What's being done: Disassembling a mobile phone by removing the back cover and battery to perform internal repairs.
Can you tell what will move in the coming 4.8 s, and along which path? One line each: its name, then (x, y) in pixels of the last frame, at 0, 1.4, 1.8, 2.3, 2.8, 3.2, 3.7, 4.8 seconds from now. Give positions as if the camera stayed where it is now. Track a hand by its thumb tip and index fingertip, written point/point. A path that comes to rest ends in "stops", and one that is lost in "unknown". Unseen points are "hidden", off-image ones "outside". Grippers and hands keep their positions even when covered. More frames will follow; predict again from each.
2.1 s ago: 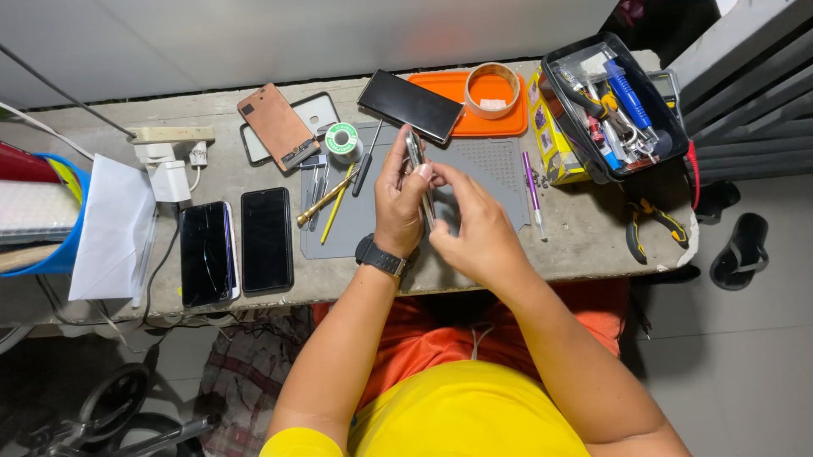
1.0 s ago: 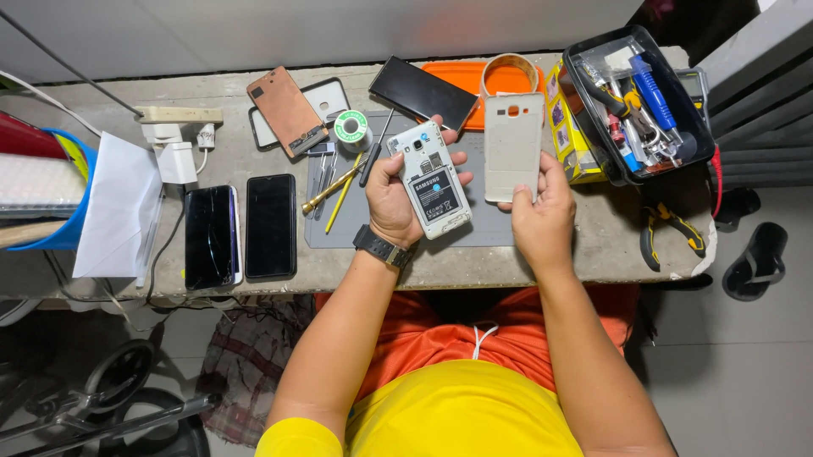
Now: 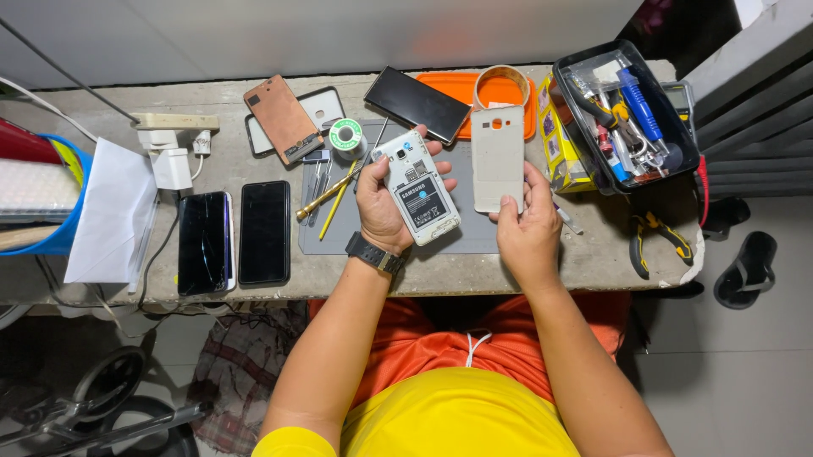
white Samsung phone with cracked screen: (415, 188) (432, 195) stops
white phone back cover: (498, 159) (495, 138) stops
black Samsung battery: (423, 203) (434, 213) stops
left hand: (388, 162)/(424, 129) (392, 154)/(450, 142) (398, 154)/(455, 145) stops
right hand: (510, 199)/(524, 163) (440, 237)/(437, 204) (443, 238)/(440, 206) (442, 237)/(439, 203) (441, 237)/(445, 191) (446, 237)/(459, 185) (445, 237)/(457, 186) (461, 230)/(454, 190)

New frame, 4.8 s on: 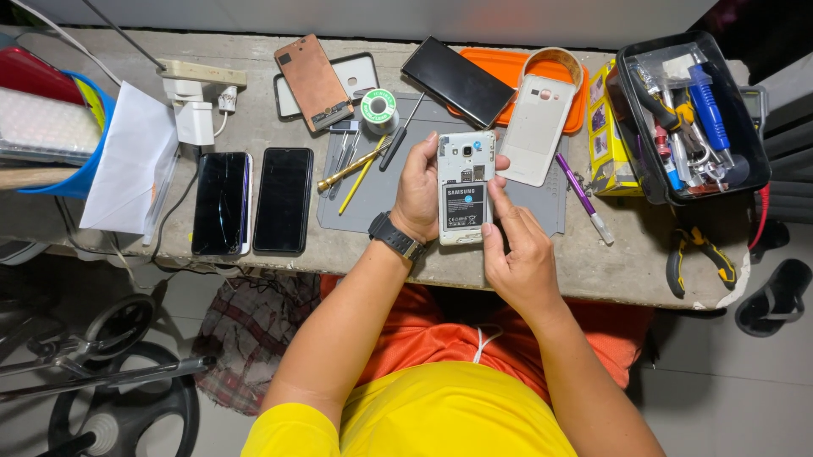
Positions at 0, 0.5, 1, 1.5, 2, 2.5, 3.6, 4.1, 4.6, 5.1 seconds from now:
white Samsung phone with cracked screen: (466, 188) (464, 183) (465, 184) (464, 185) (469, 189) (475, 191) (479, 192) (477, 195) (488, 186) (492, 188)
black Samsung battery: (465, 206) (462, 200) (465, 203) (470, 190) (542, 177) (545, 192) (547, 185) (547, 182) (557, 182) (559, 186)
left hand: (438, 136)/(498, 133) (432, 129)/(493, 138) (437, 132)/(489, 145) (434, 128)/(487, 148) (444, 129)/(498, 152) (453, 130)/(506, 153) (457, 129)/(494, 161) (461, 134)/(484, 164) (483, 159)/(492, 145) (494, 171)/(498, 151)
right hand: (491, 224)/(490, 181) (489, 216)/(484, 205) (469, 218)/(481, 228) (489, 200)/(466, 203) (552, 199)/(561, 176) (561, 200)/(581, 164) (563, 197)/(589, 166) (562, 196)/(588, 169) (567, 202)/(605, 168) (570, 207)/(607, 168)

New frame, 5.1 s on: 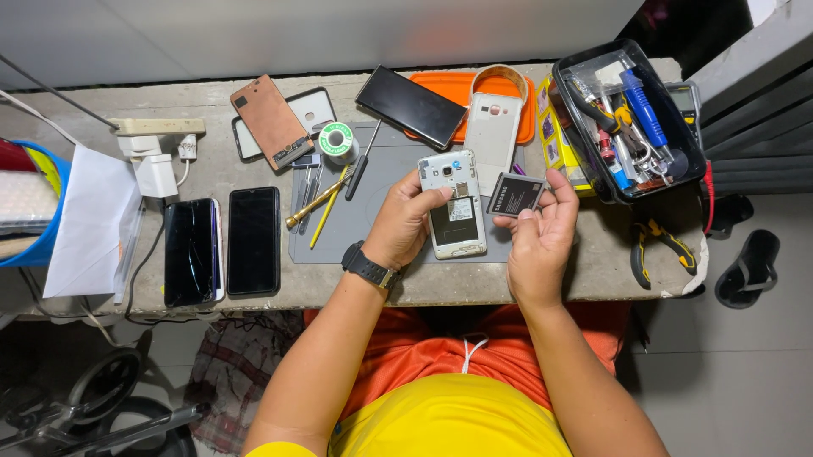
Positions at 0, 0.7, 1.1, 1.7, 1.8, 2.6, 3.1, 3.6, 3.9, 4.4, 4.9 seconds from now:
white Samsung phone with cracked screen: (452, 204) (454, 205) (456, 205) (457, 205) (457, 205) (457, 204) (441, 204) (417, 189) (419, 194) (424, 195) (422, 214)
black Samsung battery: (516, 196) (515, 193) (514, 193) (509, 188) (509, 188) (508, 182) (507, 176) (494, 153) (488, 165) (480, 169) (480, 169)
left hand: (451, 188)/(453, 169) (416, 159)/(447, 161) (405, 163)/(446, 165) (406, 163)/(443, 166) (406, 163)/(444, 167) (409, 162)/(447, 166) (414, 163)/(439, 165) (404, 170)/(404, 125) (393, 164)/(409, 126) (425, 166)/(402, 122) (450, 186)/(411, 144)
right hand: (529, 214)/(557, 174) (527, 211)/(556, 174) (526, 211)/(554, 174) (519, 207)/(547, 173) (518, 206)/(547, 173) (512, 205)/(535, 173) (513, 200)/(535, 172) (487, 173)/(501, 148) (471, 183)/(482, 173) (454, 230)/(447, 206) (451, 240)/(449, 214)

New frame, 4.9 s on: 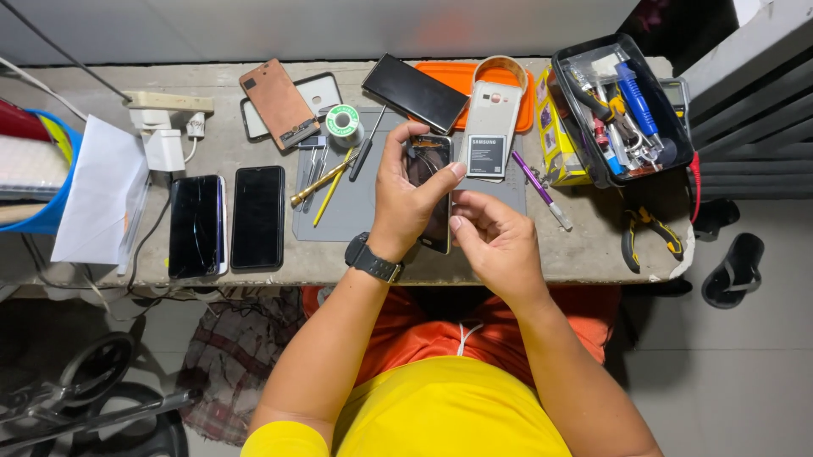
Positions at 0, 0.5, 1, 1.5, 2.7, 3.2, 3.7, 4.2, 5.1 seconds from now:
white Samsung phone with cracked screen: (429, 193) (431, 196) (432, 197) (434, 198) (430, 198) (424, 205) (428, 197) (435, 193) (409, 195)
left hand: (458, 166)/(421, 125) (460, 168)/(424, 134) (458, 173)/(418, 136) (461, 184)/(421, 139) (437, 224)/(418, 131) (428, 236)/(402, 137) (433, 227)/(409, 132) (448, 215)/(417, 137) (418, 219)/(379, 127)
right hand: (456, 219)/(455, 195) (457, 226)/(456, 195) (455, 227)/(449, 194) (456, 238)/(448, 227) (452, 233)/(449, 212) (439, 237)/(436, 218) (453, 204)/(441, 172) (457, 208)/(450, 176) (440, 206)/(423, 184)

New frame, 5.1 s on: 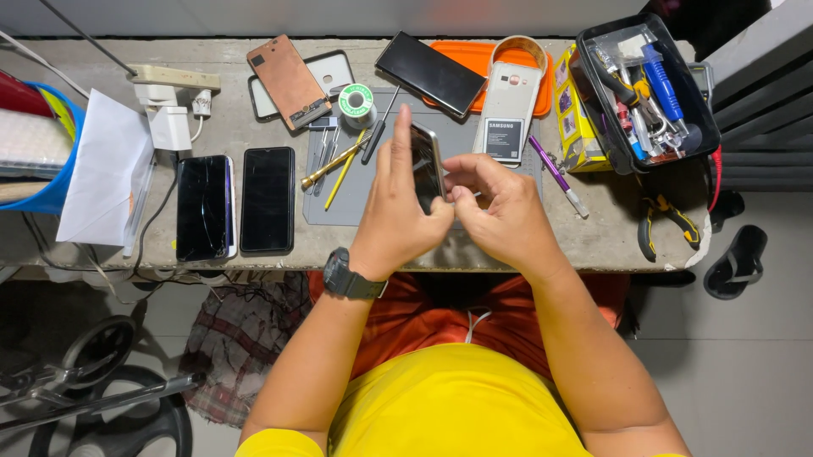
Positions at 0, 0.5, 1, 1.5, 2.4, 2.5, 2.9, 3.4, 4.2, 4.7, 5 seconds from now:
white Samsung phone with cracked screen: (429, 178) (417, 169) (431, 174) (427, 172) (416, 167) (416, 168) (405, 171) (408, 163) (402, 151) stops
left hand: (437, 203)/(402, 106) (429, 194)/(386, 100) (441, 203)/(407, 105) (437, 197)/(407, 105) (432, 203)/(378, 110) (432, 206)/(380, 115) (427, 206)/(368, 120) (424, 202)/(365, 123) (421, 188)/(372, 131) (425, 190)/(372, 120) (425, 190)/(374, 122)
right hand: (461, 190)/(445, 167) (454, 209)/(440, 183) (458, 207)/(451, 199) (458, 219)/(453, 197) (454, 215)/(435, 176) (451, 214)/(432, 176) (436, 221)/(426, 172) (448, 221)/(437, 164) (440, 207)/(437, 154) (432, 215)/(422, 164) (434, 215)/(420, 163)

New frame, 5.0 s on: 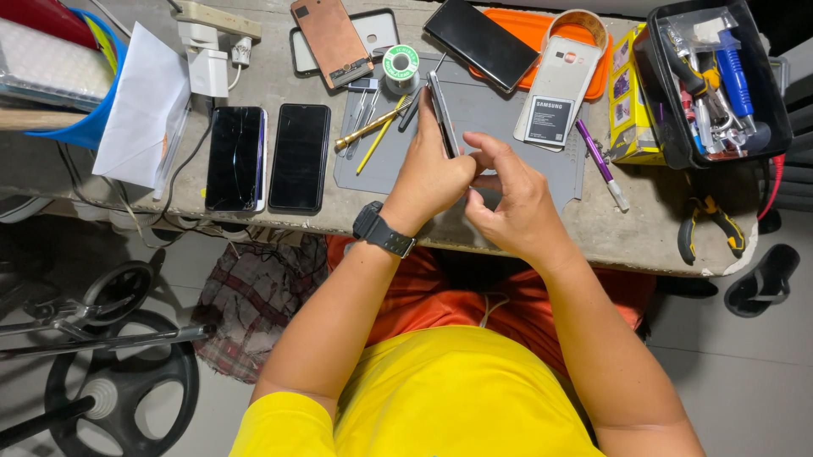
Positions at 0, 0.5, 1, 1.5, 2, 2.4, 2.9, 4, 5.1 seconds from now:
white Samsung phone with cracked screen: (445, 126) (449, 127) (452, 125) (456, 117) (460, 116) (464, 117) (471, 119) (447, 128) (450, 144)
left hand: (467, 163)/(420, 88) (470, 170)/(423, 91) (474, 159)/(422, 86) (477, 153)/(421, 75) (462, 147)/(426, 85) (455, 142)/(428, 85) (440, 122)/(425, 97) (418, 97)/(466, 98) (433, 162)/(413, 75)
right hand: (473, 190)/(468, 133) (479, 191)/(476, 134) (495, 190)/(481, 163) (504, 182)/(477, 154) (500, 181)/(473, 152) (502, 175)/(477, 147) (506, 172)/(495, 136) (496, 172)/(477, 148) (468, 195)/(472, 148)

